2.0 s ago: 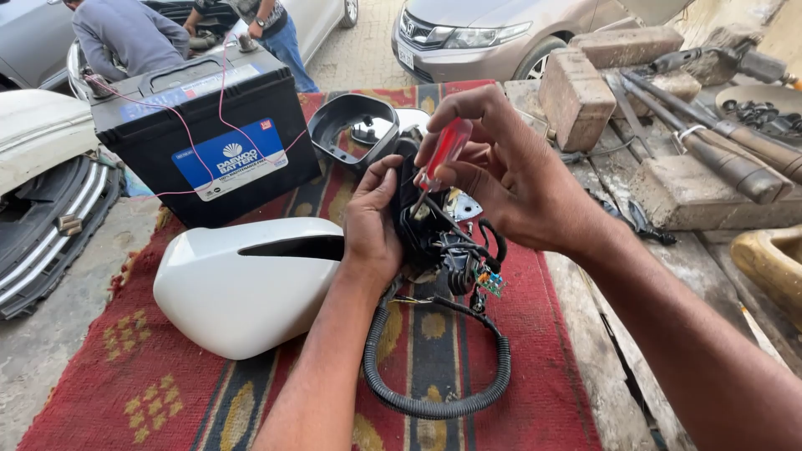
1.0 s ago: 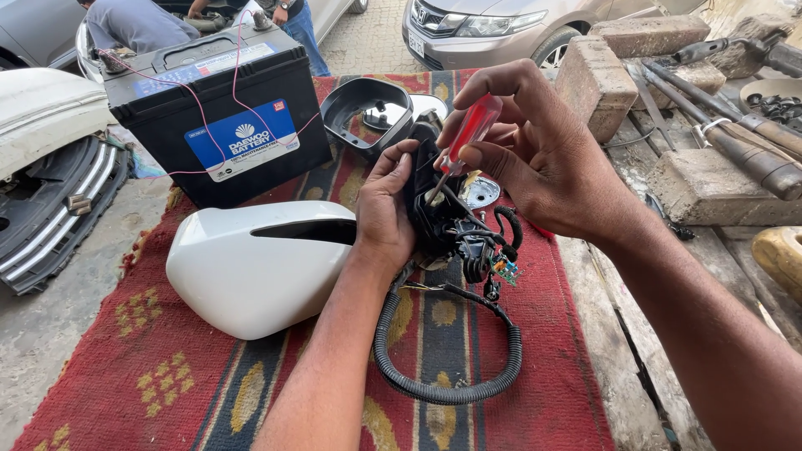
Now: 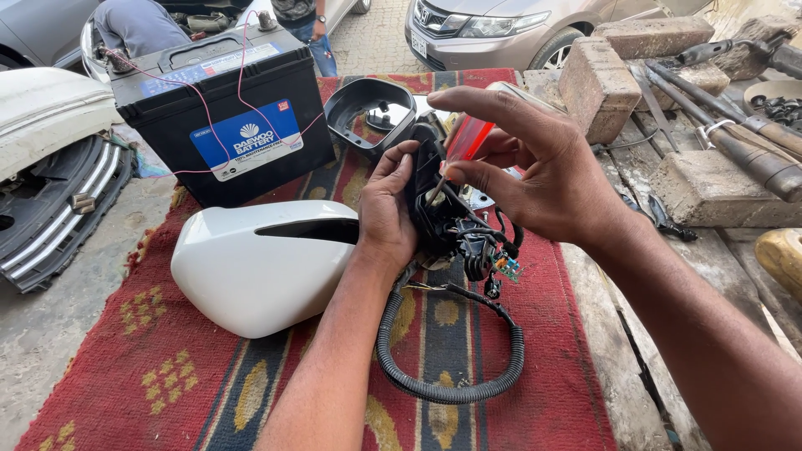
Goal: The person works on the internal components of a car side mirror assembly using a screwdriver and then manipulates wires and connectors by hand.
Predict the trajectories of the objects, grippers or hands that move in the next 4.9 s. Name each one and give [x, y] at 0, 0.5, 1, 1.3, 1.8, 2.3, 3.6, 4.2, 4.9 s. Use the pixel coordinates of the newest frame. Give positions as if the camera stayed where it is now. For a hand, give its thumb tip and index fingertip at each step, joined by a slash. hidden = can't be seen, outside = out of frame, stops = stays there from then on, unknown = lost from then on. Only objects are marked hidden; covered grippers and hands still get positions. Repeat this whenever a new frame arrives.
red-handled screwdriver: [456, 158] [450, 155] [455, 153] [456, 149] [458, 153] [455, 152] [445, 174] [440, 178] [437, 176]
black side mirror mechanism with wiring harness: [437, 218] [437, 219] [438, 218] [437, 219] [435, 218] [432, 218] [431, 229] stops
left hand: [409, 158]/[414, 144] [405, 159]/[411, 145] [405, 158]/[410, 144] [406, 159]/[410, 146] [403, 161]/[408, 148] [402, 160]/[406, 148] [408, 155]/[423, 136] stops
right hand: [449, 168]/[438, 99] [440, 168]/[431, 84] [425, 175]/[440, 88] [444, 168]/[443, 86] [435, 164]/[439, 82] [437, 171]/[435, 75] [435, 189]/[407, 112] [416, 206]/[411, 118] [414, 197]/[408, 123]

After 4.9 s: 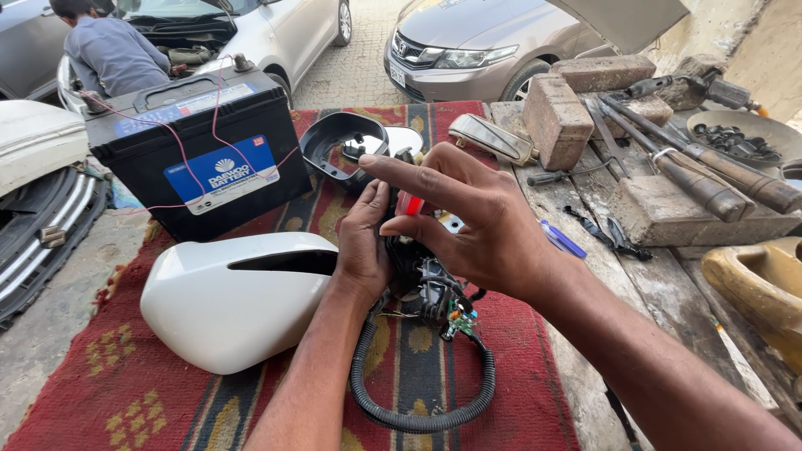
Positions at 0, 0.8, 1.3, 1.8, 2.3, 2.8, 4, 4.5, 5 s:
red-handled screwdriver: [406, 209] [415, 201] [415, 202] [414, 203] [418, 196] [414, 196] [408, 192] [419, 175] [426, 179]
left hand: [382, 181]/[400, 162] [386, 182]/[401, 170] [393, 179]/[398, 176] [385, 179]/[400, 164] [387, 179]/[403, 171] [384, 178]/[400, 167] [382, 179]/[396, 170] [383, 179]/[392, 167] [371, 171]/[397, 181]
right hand: [386, 228]/[377, 162] [396, 217]/[384, 138] [420, 221]/[379, 133] [386, 223]/[386, 139] [398, 212]/[384, 132] [392, 210]/[387, 138] [398, 206]/[373, 131] [396, 191]/[397, 123] [413, 197]/[395, 131]

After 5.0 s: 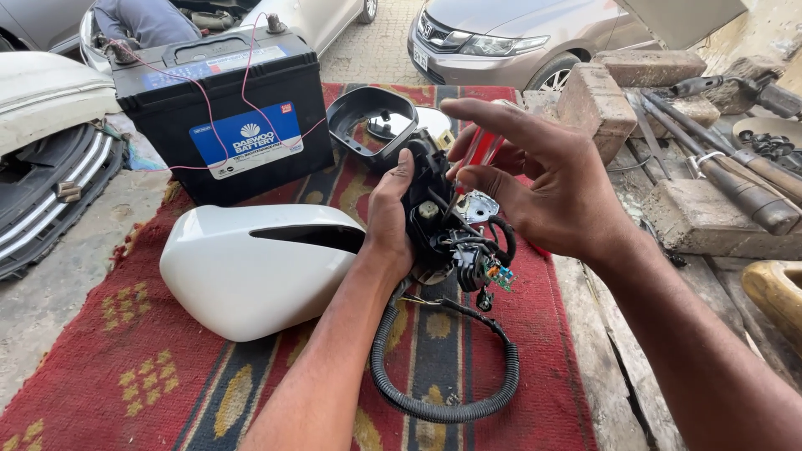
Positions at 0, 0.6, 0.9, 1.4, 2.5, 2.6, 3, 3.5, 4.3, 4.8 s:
red-handled screwdriver: [474, 160] [465, 162] [465, 165] [477, 163] [493, 160] [492, 153] [600, 78] [553, 242] [550, 265] [550, 265]
black side mirror mechanism with wiring harness: [434, 225] [434, 224] [434, 224] [436, 225] [437, 226] [440, 225] [443, 220] [442, 205] stops
left hand: [405, 149]/[429, 163] [406, 147]/[427, 158] [406, 148]/[430, 162] [413, 149]/[432, 157] [419, 149]/[433, 160] [422, 150]/[437, 159] [428, 150]/[431, 159] [431, 147]/[415, 154] stops
right hand: [456, 178]/[448, 105] [461, 174]/[453, 105] [456, 177]/[444, 112] [448, 184]/[451, 118] [465, 169]/[457, 128] [456, 168]/[452, 118] [575, 83]/[607, 9] [508, 201]/[506, 185] [500, 207]/[478, 174] [473, 241]/[441, 195]

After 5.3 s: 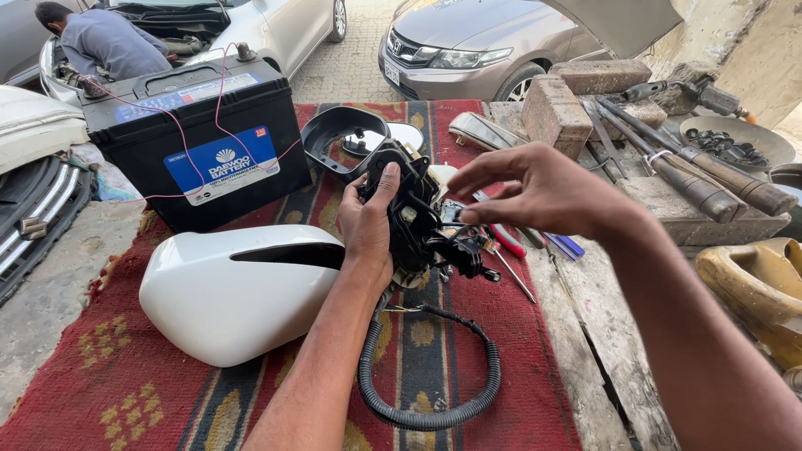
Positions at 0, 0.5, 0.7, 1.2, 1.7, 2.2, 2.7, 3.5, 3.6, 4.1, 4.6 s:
left hand: [398, 158]/[382, 168] [399, 159]/[382, 166] [404, 158]/[385, 165] [403, 161]/[387, 167] [403, 161]/[384, 168] [401, 161]/[384, 167] [400, 165]/[387, 166] [417, 219]/[385, 155] [418, 219]/[387, 157] [408, 188]/[387, 154] [411, 187]/[389, 154]
right hand: [464, 225]/[448, 190] [475, 218]/[467, 206] [437, 223]/[427, 211] [437, 246]/[419, 232] [431, 235]/[428, 220] [430, 241]/[425, 226] [421, 240]/[411, 222] [428, 237]/[429, 225] [427, 237]/[427, 226] [421, 234]/[408, 211] [419, 227]/[403, 215]

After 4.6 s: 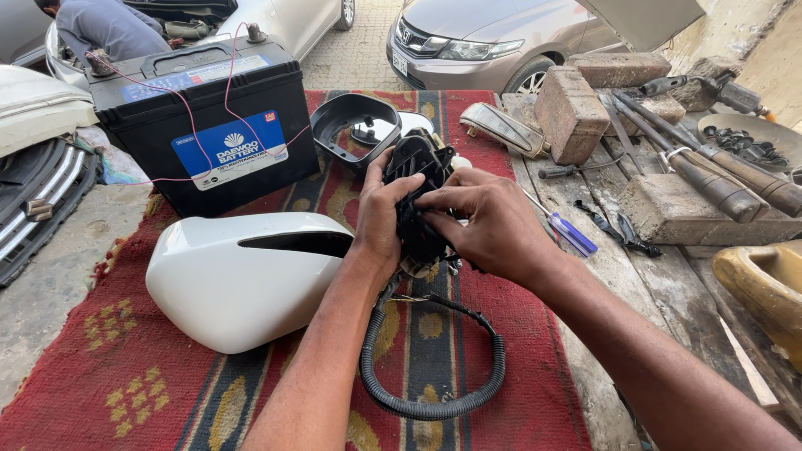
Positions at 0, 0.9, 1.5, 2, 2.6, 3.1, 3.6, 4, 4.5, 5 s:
black side mirror mechanism with wiring harness: [420, 207] [437, 219] [438, 219] [438, 220] [437, 220] [435, 220] [438, 220] [437, 218] [435, 212] [436, 209]
left hand: [423, 177]/[400, 142] [442, 194]/[438, 184] [447, 193]/[435, 179] [461, 190]/[436, 182] [446, 190]/[438, 183] [434, 179]/[434, 177] [440, 181]/[441, 178] [440, 179]/[440, 178] [441, 188]/[425, 178] [442, 188]/[425, 177]
right hand: [430, 217]/[414, 204] [463, 179]/[451, 161] [461, 185]/[465, 169] [458, 179]/[468, 167] [459, 181]/[464, 170] [441, 194]/[449, 172] [450, 189]/[450, 174] [451, 186]/[451, 169] [466, 214]/[464, 203] [462, 221]/[462, 212]

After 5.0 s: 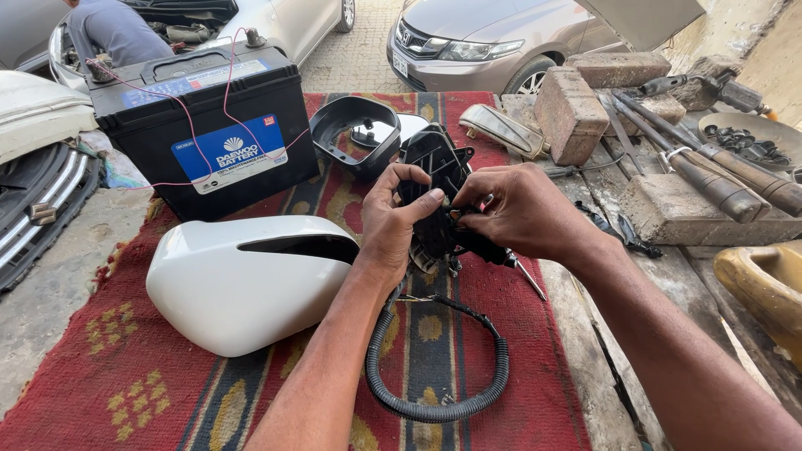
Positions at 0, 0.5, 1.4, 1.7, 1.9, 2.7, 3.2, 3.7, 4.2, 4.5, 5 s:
black side mirror mechanism with wiring harness: [435, 210] [429, 211] [430, 204] [432, 204] [432, 205] [445, 224] [445, 228] [446, 227] [429, 244] [426, 239] [426, 234]
left hand: [440, 189]/[424, 179] [434, 191]/[418, 182] [428, 195]/[412, 181] [426, 196]/[411, 181] [421, 196]/[408, 182] [452, 197]/[447, 186] [462, 209]/[464, 175] [449, 212]/[436, 167] [423, 226]/[417, 193] [421, 207]/[404, 184] [411, 191]/[400, 173]
right hand: [461, 222]/[460, 213] [451, 216]/[442, 197] [448, 207]/[453, 198] [446, 209]/[454, 202] [442, 213]/[453, 203] [463, 210]/[455, 203] [472, 176]/[469, 171] [486, 168]/[482, 161] [481, 185]/[478, 181] [477, 220]/[469, 200] [454, 203]/[446, 197]

